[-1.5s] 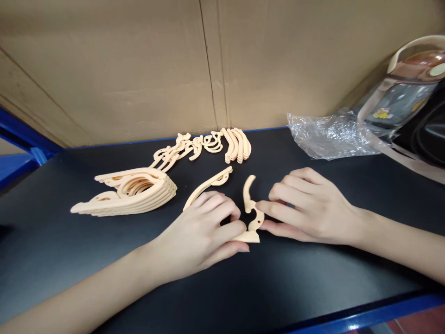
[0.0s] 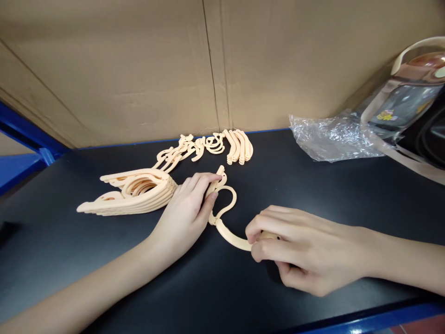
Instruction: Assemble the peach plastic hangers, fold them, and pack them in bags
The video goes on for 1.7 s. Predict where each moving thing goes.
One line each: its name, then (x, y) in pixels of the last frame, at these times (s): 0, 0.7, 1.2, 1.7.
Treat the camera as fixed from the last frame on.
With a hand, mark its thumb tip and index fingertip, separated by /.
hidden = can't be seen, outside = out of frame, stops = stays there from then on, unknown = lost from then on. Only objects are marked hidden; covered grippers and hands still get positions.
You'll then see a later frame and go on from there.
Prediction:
peach folding hanger: (226, 223) (254, 213) (246, 221) (248, 220)
left hand: (216, 192)/(222, 181) (229, 211)/(238, 195) (247, 249)/(244, 195) (247, 247)/(250, 203)
right hand: (278, 256)/(261, 266) (268, 190)/(265, 192) (259, 230)/(257, 224) (257, 259)/(241, 233)

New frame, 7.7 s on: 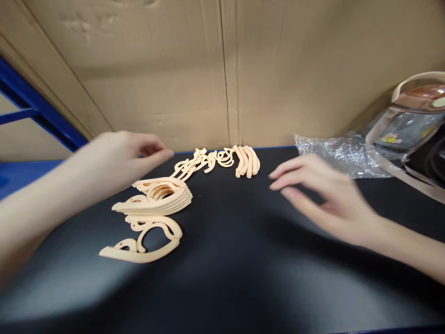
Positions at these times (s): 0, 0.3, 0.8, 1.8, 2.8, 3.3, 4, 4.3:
pair of small peach hanger clips: (186, 168) (186, 170) (183, 170) (246, 220) (242, 221) stops

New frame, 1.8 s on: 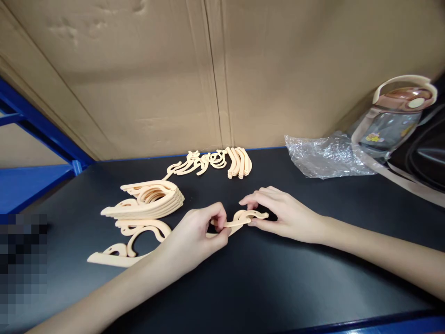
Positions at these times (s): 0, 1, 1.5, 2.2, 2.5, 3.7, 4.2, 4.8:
left hand: (225, 229)/(221, 234) (225, 226)/(229, 230) (227, 230)/(227, 227) (217, 190)/(211, 191) (213, 161)/(211, 159) (216, 209)/(213, 219) (206, 208)/(205, 218) (207, 210)/(212, 212)
right hand: (250, 221)/(242, 208) (250, 217)/(240, 214) (255, 203)/(247, 206) (255, 204)/(248, 206) (254, 203)/(249, 208) (257, 195)/(252, 200) (255, 195)/(250, 200) (248, 158)/(249, 153)

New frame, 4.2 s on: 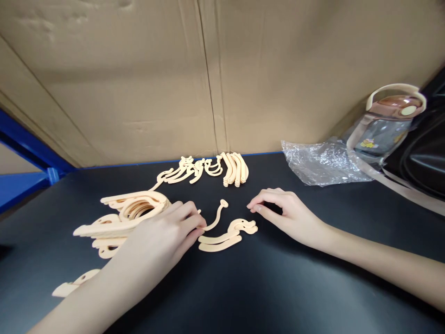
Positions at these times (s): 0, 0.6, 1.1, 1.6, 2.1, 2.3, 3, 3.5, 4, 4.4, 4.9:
pair of small peach hanger clips: (229, 236) (229, 236) (229, 236) (229, 236) (231, 235) (233, 235) (247, 281) stops
peach hanger hook: (216, 218) (216, 218) (216, 218) (218, 212) (219, 210) (220, 211) (242, 243) (226, 257) (229, 244) (253, 192) (246, 194)
peach hanger arm: hidden hidden hidden (243, 162) (249, 155) (254, 171) (233, 209) (223, 215) (225, 217) (240, 220) (239, 220)
peach hanger arm: hidden hidden hidden (247, 162) (252, 155) (258, 170) (232, 204) (226, 208) (226, 210) (242, 212) (241, 213)
left hand: (200, 224)/(199, 234) (201, 227)/(207, 228) (209, 233)/(217, 223) (209, 237)/(218, 227) (216, 243)/(226, 220) (221, 256)/(235, 230) (232, 285)/(251, 277) (206, 224)/(215, 221) (209, 230)/(219, 229) (210, 228)/(217, 223) (210, 224)/(209, 226)
right hand: (254, 207)/(249, 212) (245, 164)/(246, 160) (236, 162)/(238, 156) (236, 160)/(239, 159) (240, 150)/(241, 152) (249, 163)/(249, 154) (238, 211)/(230, 199) (243, 234)/(253, 238) (246, 229)/(248, 233) (260, 209)/(263, 211) (252, 216)/(255, 218)

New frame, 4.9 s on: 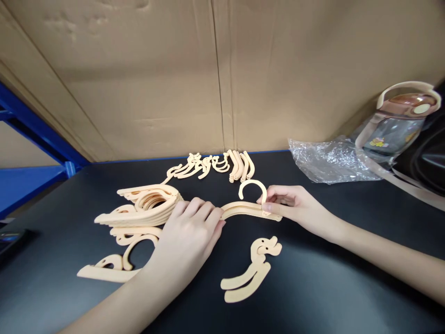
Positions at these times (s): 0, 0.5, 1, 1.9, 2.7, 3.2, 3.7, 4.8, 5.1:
peach hanger hook: (255, 187) (252, 192) (261, 181) (262, 183) (267, 183) (265, 187) (270, 198) (263, 204) (267, 202)
peach hanger arm: (248, 212) (247, 214) (249, 220) (157, 262) (202, 255) (212, 227) (211, 219) (211, 212) (208, 217)
left hand: (220, 215)/(219, 218) (222, 215)/(223, 216) (213, 206)/(219, 208) (215, 214)/(236, 220) (239, 249)/(246, 240) (247, 229)/(245, 235) (252, 233)/(240, 232) (252, 239)/(248, 231) (249, 239)/(249, 226)
right hand: (261, 208)/(263, 211) (259, 215)/(263, 217) (267, 199)/(262, 178) (262, 218)/(257, 203) (270, 203)/(264, 203) (261, 198)/(256, 183) (264, 212)/(258, 189) (265, 226)/(268, 212) (265, 225)/(286, 210)

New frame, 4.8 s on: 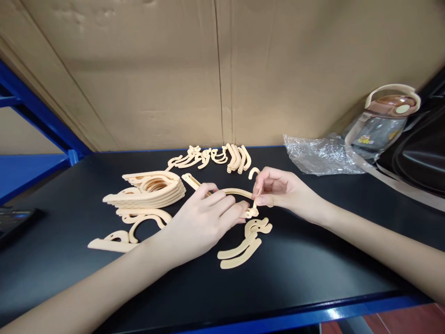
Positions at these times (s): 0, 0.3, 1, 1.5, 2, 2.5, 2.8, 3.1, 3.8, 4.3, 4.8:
peach hanger hook: (255, 186) (259, 184) (256, 182) (256, 186) (255, 182) (219, 167) (206, 159) (208, 163) (229, 180) (225, 170) (230, 181)
peach hanger arm: (209, 193) (206, 198) (206, 198) (204, 200) (202, 201) (200, 223) (189, 226) (191, 223) (202, 236) (208, 224) (204, 232)
peach hanger arm: (239, 192) (239, 192) (239, 192) (239, 192) (239, 192) (244, 193) (246, 191) (248, 197) (253, 200) stops
left hand: (244, 215)/(242, 210) (241, 216)/(243, 207) (242, 216)/(242, 206) (239, 215)/(240, 206) (239, 212)/(238, 208) (235, 195)/(233, 181) (223, 187)/(224, 179) (214, 174)/(225, 176) (233, 195)/(248, 197) (236, 195)/(241, 200) (233, 197)/(246, 199)
right hand: (256, 204)/(259, 193) (256, 203)/(275, 192) (254, 199)/(275, 192) (254, 207)/(270, 197) (253, 202)/(267, 195) (250, 200)/(248, 193) (255, 191)/(254, 195) (252, 195)/(258, 200) (253, 204)/(269, 199) (253, 208)/(270, 204) (254, 206)/(271, 200)

